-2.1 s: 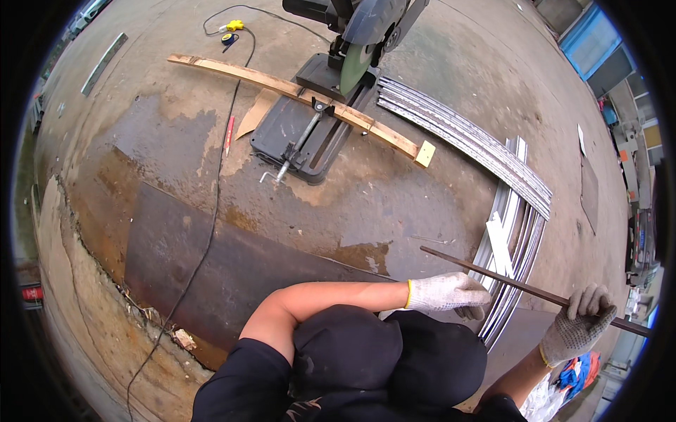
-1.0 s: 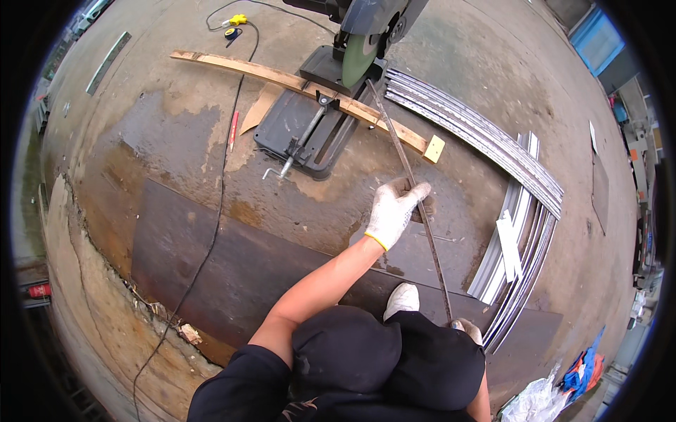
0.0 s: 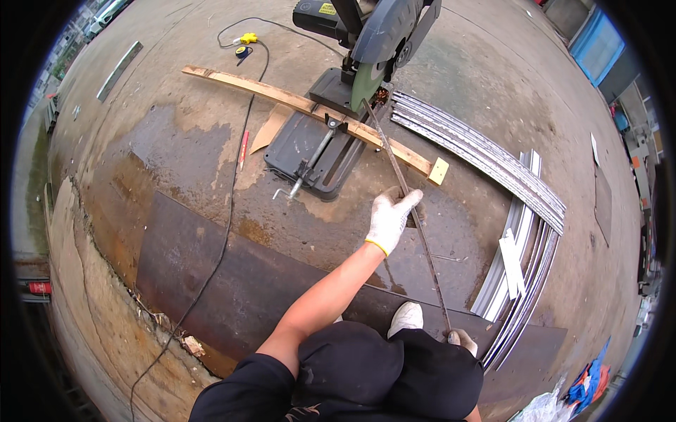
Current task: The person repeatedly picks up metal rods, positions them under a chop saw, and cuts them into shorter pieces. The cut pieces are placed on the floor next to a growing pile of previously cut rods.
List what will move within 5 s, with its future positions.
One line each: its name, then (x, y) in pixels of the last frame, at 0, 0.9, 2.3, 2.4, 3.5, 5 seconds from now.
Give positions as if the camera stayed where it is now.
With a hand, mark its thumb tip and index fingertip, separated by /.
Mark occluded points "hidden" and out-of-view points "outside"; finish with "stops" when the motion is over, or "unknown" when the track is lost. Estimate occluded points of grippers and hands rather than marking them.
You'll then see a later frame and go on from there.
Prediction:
long thin metal rod: (413, 209) (415, 208) (415, 207) (414, 207) (413, 204) (524, 327)
left hand: (418, 193)/(417, 198) (412, 194)/(416, 187) (410, 180)/(415, 181) (408, 179)/(414, 179) (406, 164)/(410, 169) (441, 297)/(441, 293)
right hand: (451, 334)/(445, 336) (449, 337)/(463, 333) (444, 332)/(446, 326) (444, 331)/(445, 325) (451, 323)/(450, 317) (519, 344)/(513, 348)

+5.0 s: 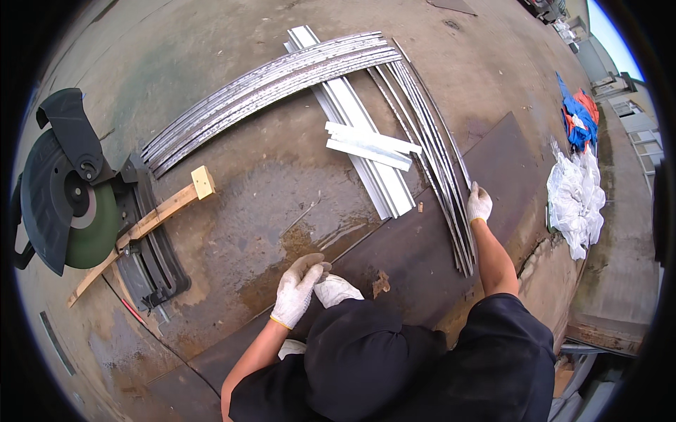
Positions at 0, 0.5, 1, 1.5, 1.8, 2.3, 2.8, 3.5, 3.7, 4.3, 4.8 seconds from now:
long thin metal rod: (461, 164) (439, 123) hidden hidden hidden hidden hidden hidden hidden hidden hidden
long thin metal rod: hidden hidden (279, 103) (298, 154) (237, 234) (216, 246) (215, 245) (220, 236) (220, 236) (225, 230) (216, 236)
left hand: (319, 267)/(321, 257) (320, 258)/(322, 250) (314, 254)/(315, 247) (289, 235)/(292, 226) (206, 238)/(217, 231) (179, 248)/(188, 245) (177, 247)/(186, 241) (179, 245)/(183, 235) (179, 246)/(182, 235) (175, 245)/(179, 235) (177, 244)/(177, 233)
right hand: (474, 182)/(474, 186) (308, 100)/(314, 90) (306, 91)/(304, 86) (378, 164)/(381, 162) (386, 275)/(390, 276) (389, 280)/(396, 290) (394, 282)/(391, 279) (394, 273)/(397, 272) (394, 273)/(398, 272) (392, 265)/(391, 256) (381, 278)/(382, 265)

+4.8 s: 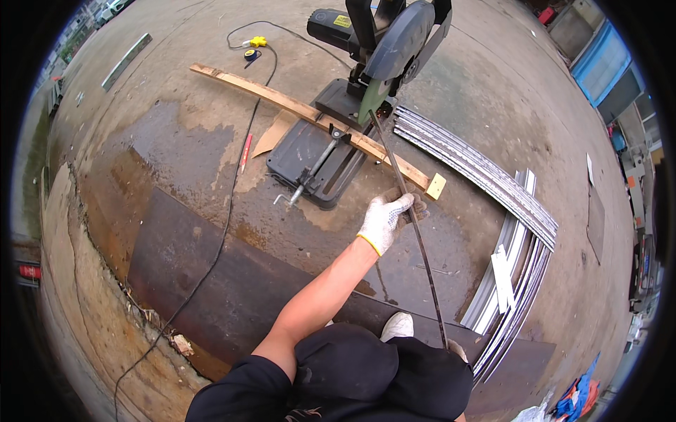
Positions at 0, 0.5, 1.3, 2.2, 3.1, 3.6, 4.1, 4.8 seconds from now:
long thin metal rod: (415, 222) (414, 223) (414, 223) (422, 221) (491, 187) (581, 284) (472, 261) (428, 251)
left hand: (409, 195)/(412, 190) (409, 193)/(412, 189) (408, 183)/(409, 187) (408, 165)/(410, 167) (462, 151)/(472, 143) (517, 261)/(527, 282) (487, 256)/(492, 255) (429, 211)/(427, 217)
right hand: (439, 351)/(446, 344) (442, 350)/(448, 344) (447, 349)/(454, 342) (462, 343)/(468, 332) (556, 263)/(559, 247) (617, 266)/(611, 255) (501, 324)/(510, 318) (450, 348)/(443, 354)

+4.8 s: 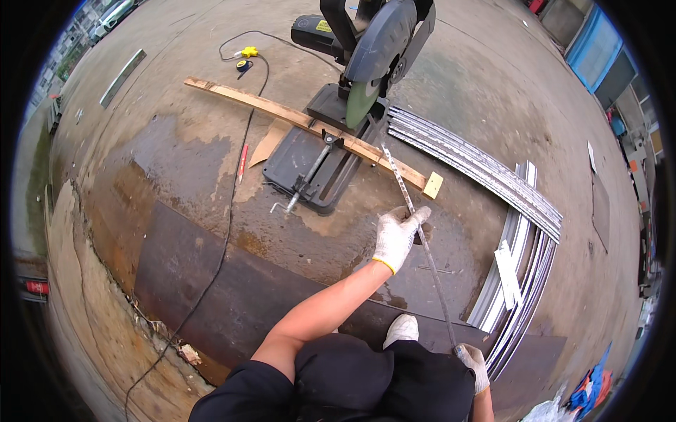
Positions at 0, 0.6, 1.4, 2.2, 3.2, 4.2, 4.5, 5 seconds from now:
long thin metal rod: (428, 251) (412, 232) (412, 227) (412, 225) (413, 226) (414, 220) (441, 267) (516, 362)
left hand: (426, 210)/(424, 216) (413, 205)/(415, 214) (413, 201)/(414, 203) (410, 203)/(410, 200) (407, 192)/(412, 197) (393, 175)/(408, 177) (434, 203)/(447, 204) (454, 330)/(456, 321)
right hand: (456, 348)/(449, 355) (447, 348)/(441, 349) (443, 347)/(448, 340) (445, 347)/(453, 340) (441, 342)/(444, 333) (455, 332)/(460, 330) (454, 335)/(457, 333) (511, 370)/(504, 374)

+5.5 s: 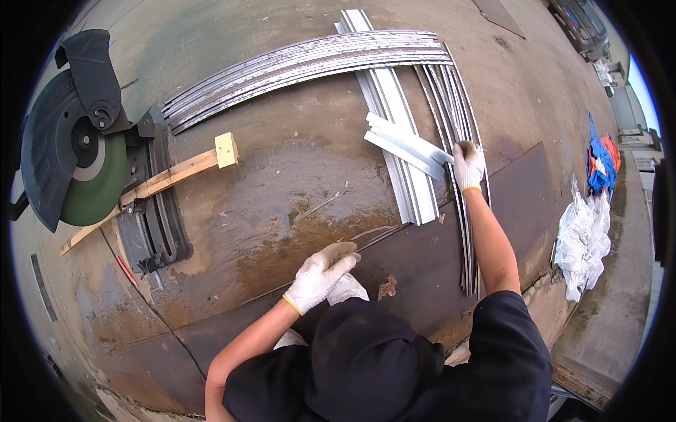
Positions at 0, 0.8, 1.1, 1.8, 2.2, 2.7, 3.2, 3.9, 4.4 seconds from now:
long thin metal rod: hidden (314, 85) (339, 110) (239, 220) (232, 226) (235, 223) (240, 219) (234, 217) (229, 220)
left hand: (350, 259)/(352, 248) (339, 249)/(338, 238) (323, 230)/(329, 222) (209, 216)/(219, 210) (196, 222)/(205, 217) (195, 216)/(204, 209) (201, 210)/(207, 200) (196, 215)/(201, 211) (204, 207)/(207, 208)
right hand: (455, 147)/(458, 147) (355, 80)/(352, 73) (369, 114)/(376, 112) (389, 289)/(389, 294) (383, 287)/(385, 286) (385, 281)/(387, 272) (387, 276)/(392, 271) (388, 272)/(386, 269) (370, 282)/(372, 290)

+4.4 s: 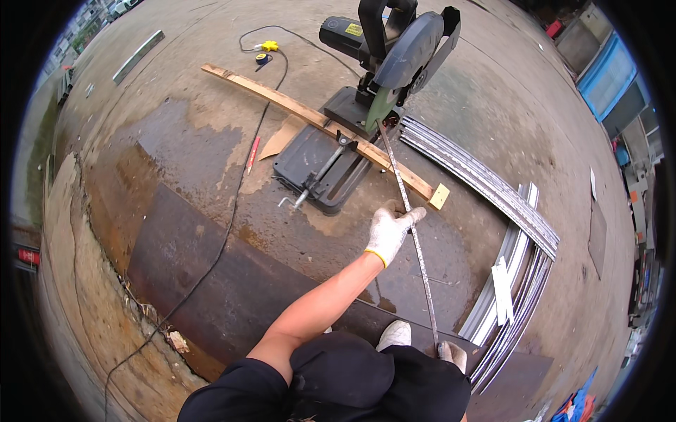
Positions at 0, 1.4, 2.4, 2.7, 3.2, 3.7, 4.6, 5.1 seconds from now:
long thin metal rod: (415, 234) (417, 228) (459, 230) (476, 229) (611, 288) (509, 291) (438, 261) (437, 260)
left hand: (421, 212)/(413, 213) (416, 203)/(417, 198) (434, 181)/(436, 181) (439, 180)/(442, 173) (549, 312)/(560, 290) (489, 260)/(497, 264) (444, 240)/(435, 241) (433, 236)/(434, 236)
right hand: (443, 344)/(433, 351) (441, 341)/(439, 335) (497, 308)/(500, 302) (525, 287)/(529, 276) (591, 284)/(582, 283) (571, 329)/(563, 312) (487, 351)/(473, 338) (479, 346)/(466, 338)

